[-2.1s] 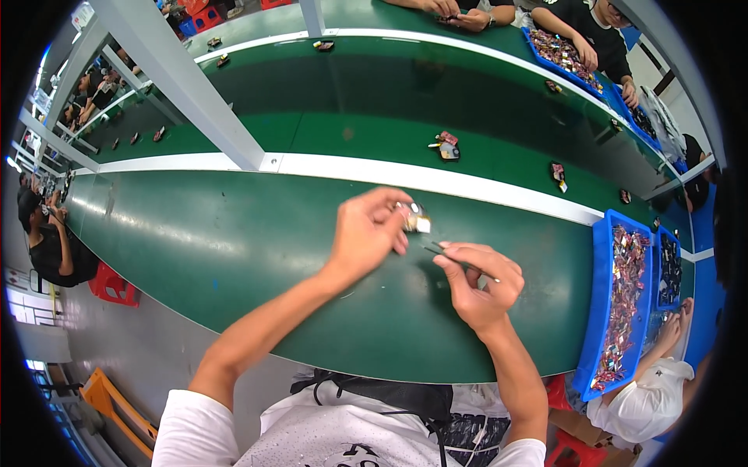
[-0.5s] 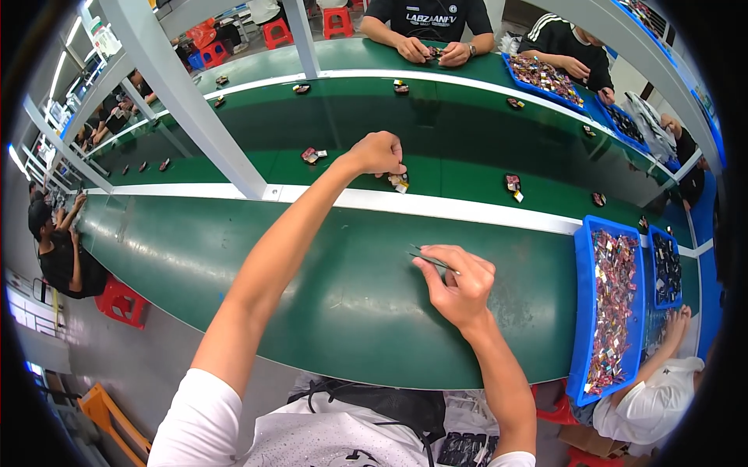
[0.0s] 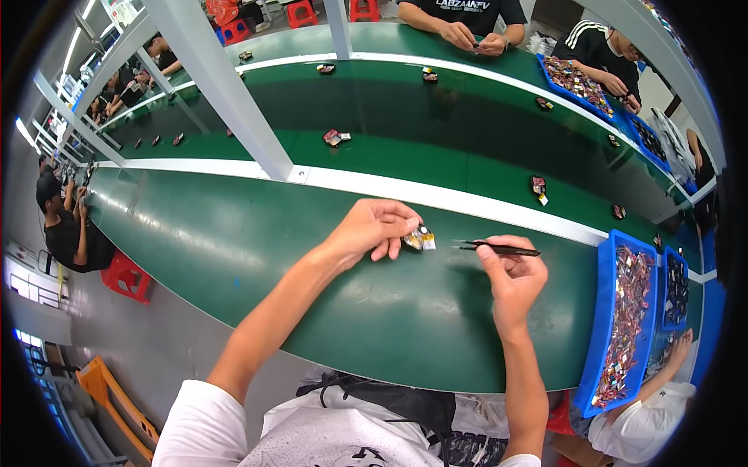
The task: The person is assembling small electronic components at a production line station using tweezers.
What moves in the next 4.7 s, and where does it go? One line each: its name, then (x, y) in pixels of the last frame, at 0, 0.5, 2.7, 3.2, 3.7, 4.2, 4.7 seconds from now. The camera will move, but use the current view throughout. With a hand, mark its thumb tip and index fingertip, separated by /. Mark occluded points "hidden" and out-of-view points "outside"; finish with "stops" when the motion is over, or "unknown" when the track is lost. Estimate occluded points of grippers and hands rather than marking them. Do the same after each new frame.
black tweezers: (497, 248) (471, 261) (473, 272) (470, 270) (466, 272) (461, 285) (466, 271)
small black electronic module with battery: (417, 237) (416, 248) (420, 239) (419, 237) (416, 232) (418, 237) (431, 222)
left hand: (417, 221)/(419, 224) (418, 242)/(420, 242) (424, 245)/(439, 244) (427, 256)/(438, 243) (426, 254)/(436, 240) (428, 258)/(436, 245) (420, 219)/(424, 210)
right hand: (481, 249)/(491, 241) (455, 263)/(464, 255) (450, 268)/(459, 267) (452, 269)/(461, 265) (447, 271)/(455, 266) (442, 276)/(444, 277) (448, 267)/(455, 266)

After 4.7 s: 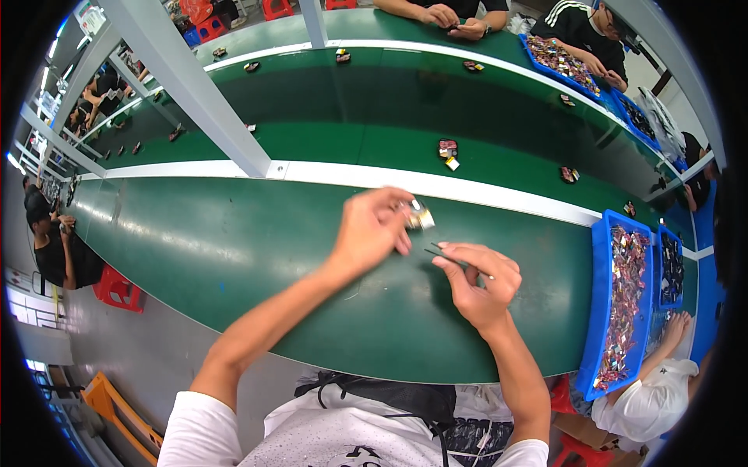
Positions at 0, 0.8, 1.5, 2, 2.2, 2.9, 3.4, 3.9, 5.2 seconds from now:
black tweezers: (458, 262) (446, 251) (472, 242) (458, 249) (459, 249) (461, 244) (461, 251) (452, 258) (466, 246)
small black electronic module with battery: (417, 216) (271, 123) stops
small black electronic module with battery: (449, 152) (428, 154) (408, 233) (405, 236) (406, 237) (408, 239) (403, 232) (405, 235) (423, 235)
left hand: (405, 207)/(409, 198) (429, 140)/(422, 132) (405, 221)/(403, 219) (411, 239)/(411, 233) (412, 240)/(412, 232) (416, 245)/(416, 234) (409, 234)/(409, 226) (411, 236)/(410, 227) (414, 241)/(413, 227)
right hand: (438, 258)/(445, 257) (431, 250)/(441, 244) (451, 245)/(459, 239) (442, 252)/(449, 247) (442, 252)/(449, 246) (446, 250)/(451, 243) (444, 252)/(452, 245) (433, 258)/(441, 250) (445, 248)/(450, 241)

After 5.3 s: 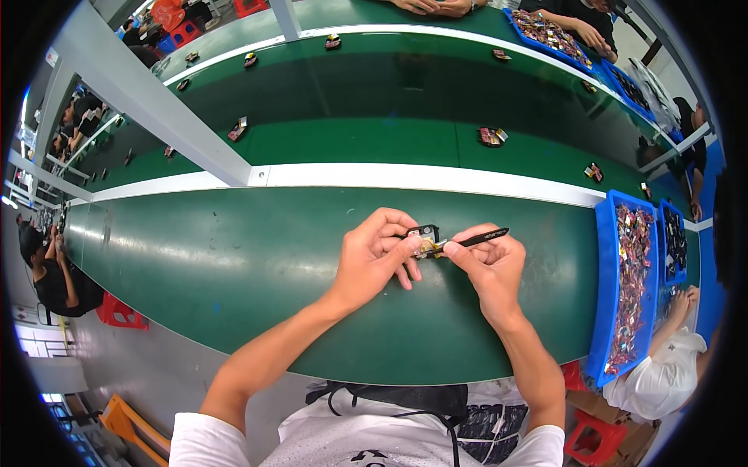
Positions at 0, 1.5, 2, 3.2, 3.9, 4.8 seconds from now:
black tweezers: (470, 241) (474, 258) (475, 257) (465, 265) (455, 273) (465, 244)
small black electronic module with battery: (424, 242) (410, 240) (409, 242) (410, 246) (412, 253) (302, 132)
small black electronic module with battery: (491, 137) (491, 137) (491, 137) (491, 137) (491, 137) (400, 129)
left hand: (414, 239)/(412, 223) (412, 233)/(418, 221) (415, 236)/(421, 222) (417, 239)/(423, 230) (417, 244)/(416, 233) (389, 114)/(382, 117)
right hand: (448, 245)/(454, 236) (447, 253)/(457, 250) (450, 253)/(458, 251) (440, 264)/(448, 259) (431, 266)/(433, 267) (448, 242)/(458, 238)

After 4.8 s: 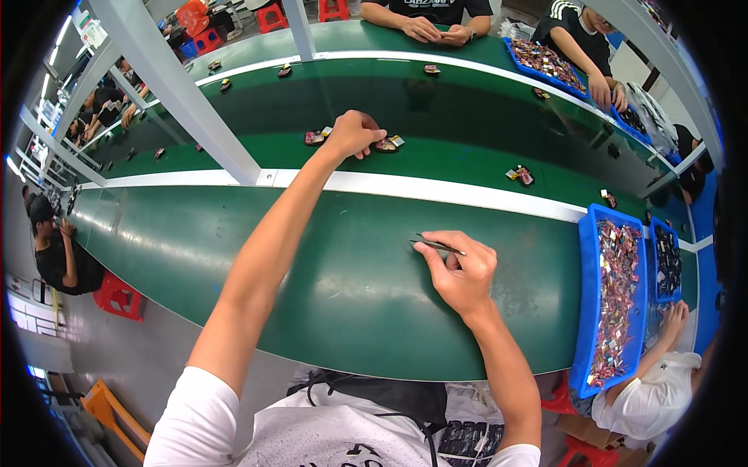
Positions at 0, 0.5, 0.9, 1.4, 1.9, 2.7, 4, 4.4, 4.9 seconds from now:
black tweezers: (438, 245) (444, 237) (449, 242) (444, 252) (447, 252) (450, 246) (453, 252) stops
small black electronic module with battery: (387, 144) (366, 156) (387, 227) (390, 234) (392, 232) (397, 234) (397, 238) stops
left hand: (383, 133)/(377, 136) (362, 145)/(358, 150) (384, 220)/(388, 220) (395, 237)/(399, 230) (396, 239)/(399, 228) (398, 243)/(403, 228) (398, 243)/(411, 232) stops

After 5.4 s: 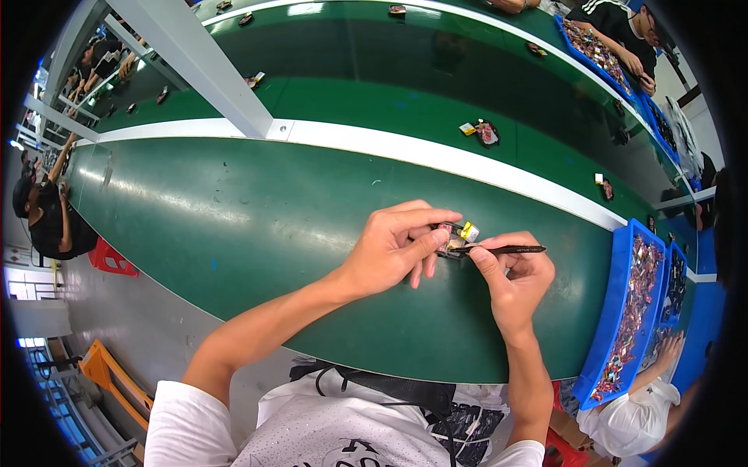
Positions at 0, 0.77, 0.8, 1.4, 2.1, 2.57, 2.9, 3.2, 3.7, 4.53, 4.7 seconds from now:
black tweezers: (500, 249) (501, 252) (501, 252) (486, 257) (483, 271) (477, 271) (491, 252) (500, 232) (497, 233) (488, 237) (489, 234)
small black electronic module with battery: (455, 239) (446, 234) (445, 233) (449, 235) (445, 240) (440, 244) (445, 227) (339, 81) (320, 77) stops
small black electronic module with battery: (484, 133) (484, 133) (484, 133) (484, 133) (484, 133) (484, 133) (484, 133) (484, 133) (484, 133) (397, 107) (404, 106)
left hand: (443, 234)/(459, 220) (437, 226)/(447, 223) (436, 225)/(447, 220) (438, 228)/(448, 217) (444, 243)/(448, 225) (438, 241)/(442, 230) (432, 212)/(436, 200) (346, 82)/(340, 78) (385, 106)/(372, 117) (380, 100)/(363, 110) (382, 100)/(367, 109)
right hand: (475, 248)/(485, 244) (475, 249)/(487, 244) (475, 250)/(487, 245) (464, 251)/(475, 247) (455, 260)/(462, 263) (449, 262)/(456, 265) (468, 246)/(479, 243) (479, 229)/(492, 222) (478, 230)/(491, 226) (471, 232)/(482, 231) (470, 231)/(482, 228)

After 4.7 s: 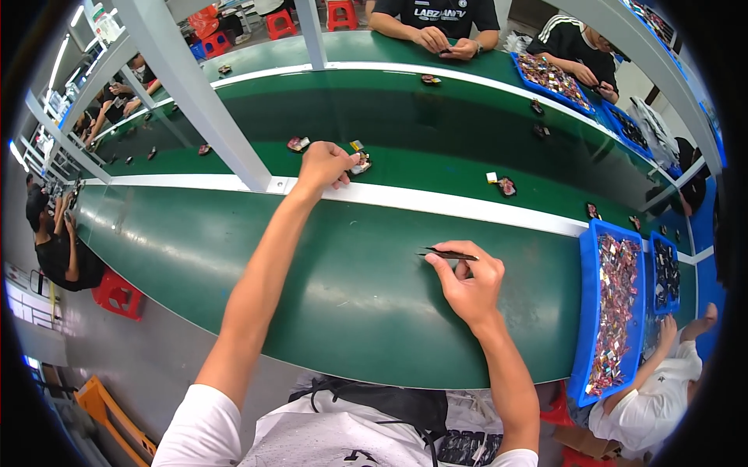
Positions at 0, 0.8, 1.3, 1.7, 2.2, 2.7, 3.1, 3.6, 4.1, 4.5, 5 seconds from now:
black tweezers: (449, 255) (457, 263) (452, 267) (453, 266) (458, 259) (461, 268) (456, 273) (455, 273) (456, 271) (449, 276) (444, 290)
small black electronic module with battery: (359, 160) (391, 257) (392, 258) (394, 260) (402, 256) (405, 254) (403, 252) (403, 252) (403, 251) (400, 252) (398, 256)
left hand: (358, 158)/(347, 166) (398, 262)/(398, 262) (400, 264)/(400, 262) (402, 267)/(404, 262) (403, 263)/(413, 256) (404, 258)/(417, 254) (405, 255)/(419, 250) (405, 256)/(418, 251) (405, 256)/(416, 252) (404, 256)/(415, 252) (406, 265)/(413, 257)
right hand: (433, 255)/(442, 250) (437, 266)/(446, 261) (434, 269)/(442, 264) (432, 271)/(440, 266) (439, 265)/(444, 259) (437, 271)/(445, 265) (432, 273)/(440, 269) (431, 273)/(440, 270) (433, 271)/(442, 266) (426, 276)/(435, 270) (420, 282)/(423, 283)

